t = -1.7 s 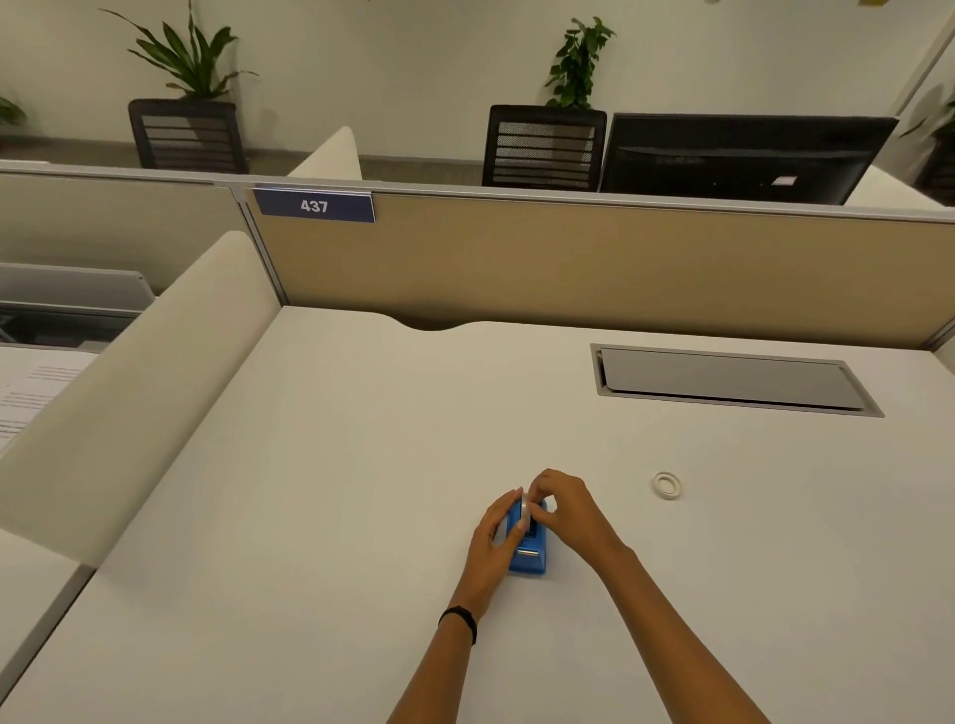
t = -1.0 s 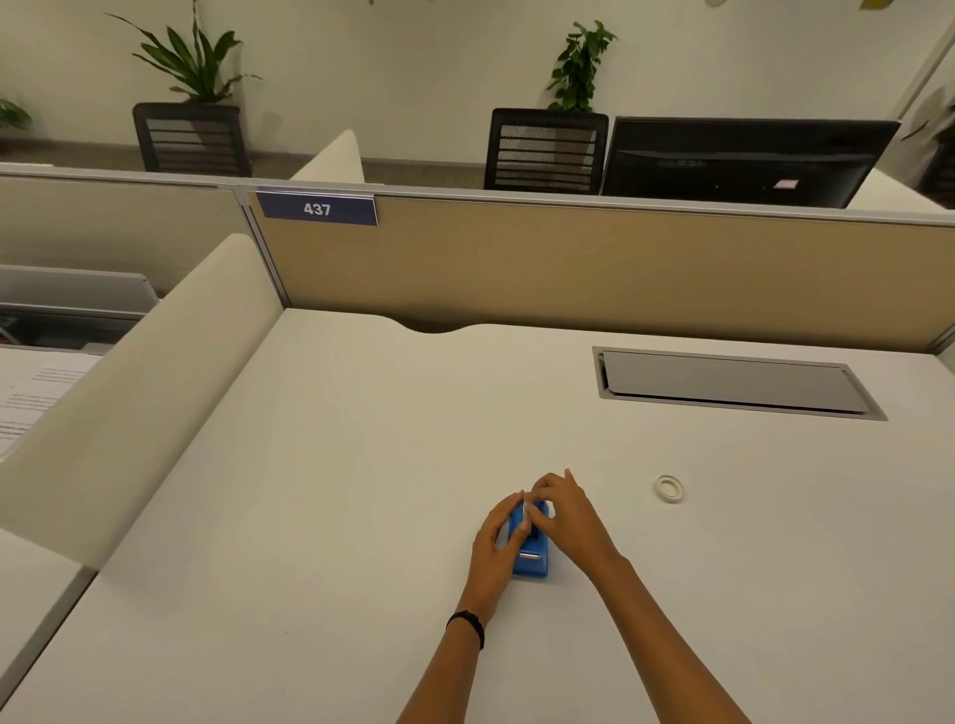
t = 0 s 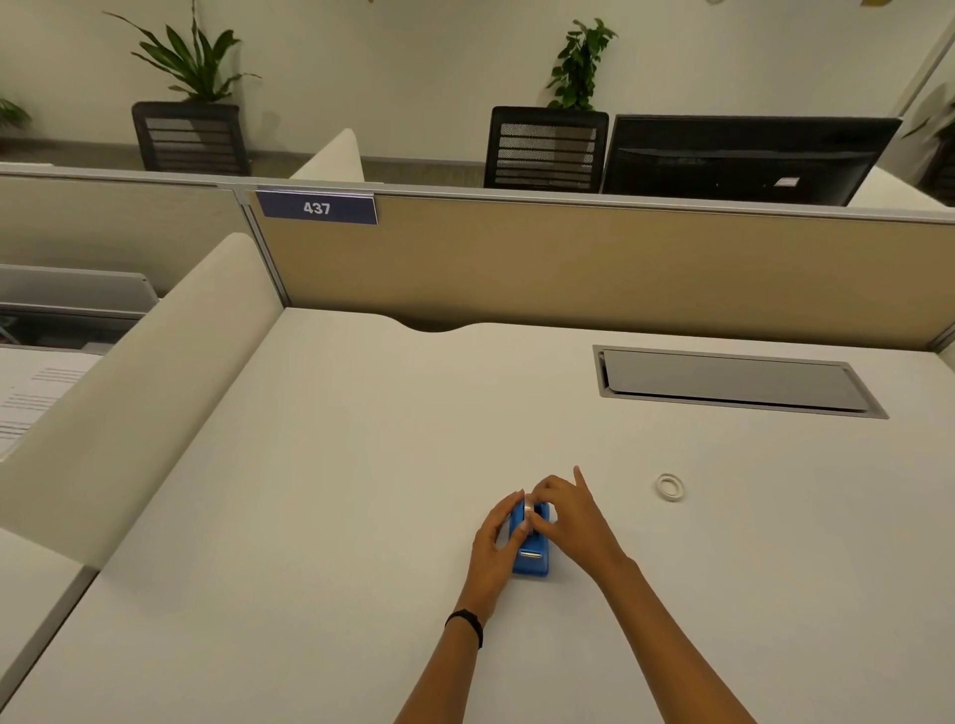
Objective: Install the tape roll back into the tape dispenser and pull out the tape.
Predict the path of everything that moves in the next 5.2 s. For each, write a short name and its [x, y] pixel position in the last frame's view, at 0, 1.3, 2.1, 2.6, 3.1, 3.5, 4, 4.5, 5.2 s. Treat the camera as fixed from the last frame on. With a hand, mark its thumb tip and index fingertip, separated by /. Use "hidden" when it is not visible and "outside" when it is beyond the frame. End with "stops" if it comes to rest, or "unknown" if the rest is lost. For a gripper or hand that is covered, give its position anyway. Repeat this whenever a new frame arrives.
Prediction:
right hand: [528, 506]/[530, 506] [535, 502]/[534, 514] [539, 500]/[543, 520] [539, 502]/[542, 514] [537, 505]/[544, 514] [540, 506]/[546, 515] [535, 507]/[541, 516] [537, 505]/[544, 508] [531, 496]/[534, 505]

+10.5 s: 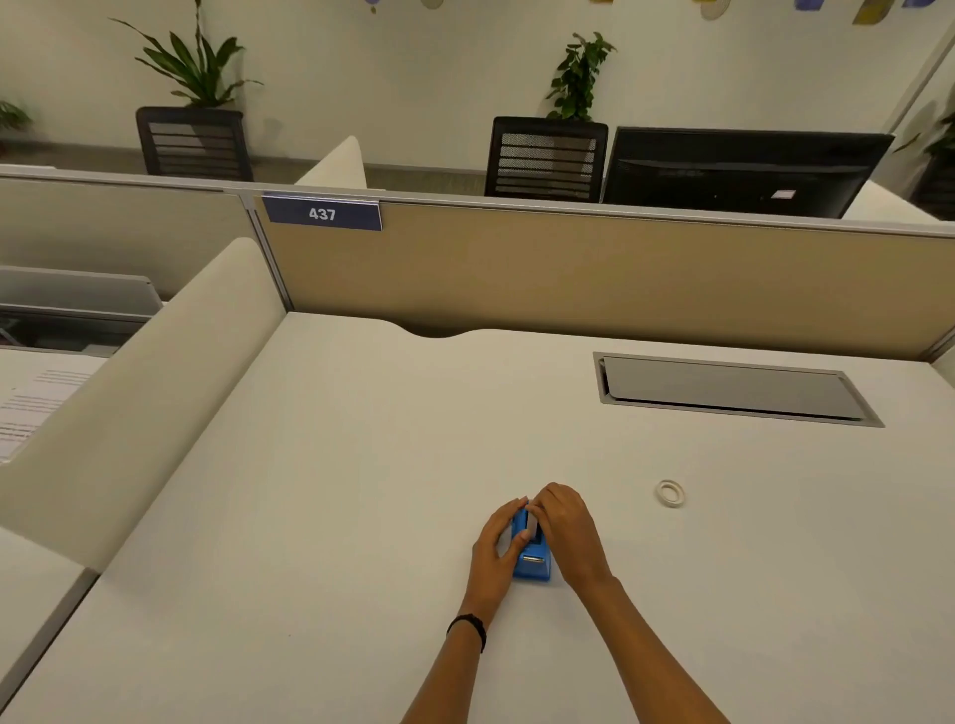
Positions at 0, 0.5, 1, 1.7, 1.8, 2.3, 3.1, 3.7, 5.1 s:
right hand: [529, 525]/[532, 523] [537, 487]/[538, 501] [530, 495]/[533, 503] [533, 578]/[531, 551] [533, 582]/[532, 554] [523, 591]/[524, 564] [523, 598]/[525, 572] [524, 594]/[527, 571] [529, 603]/[529, 579]

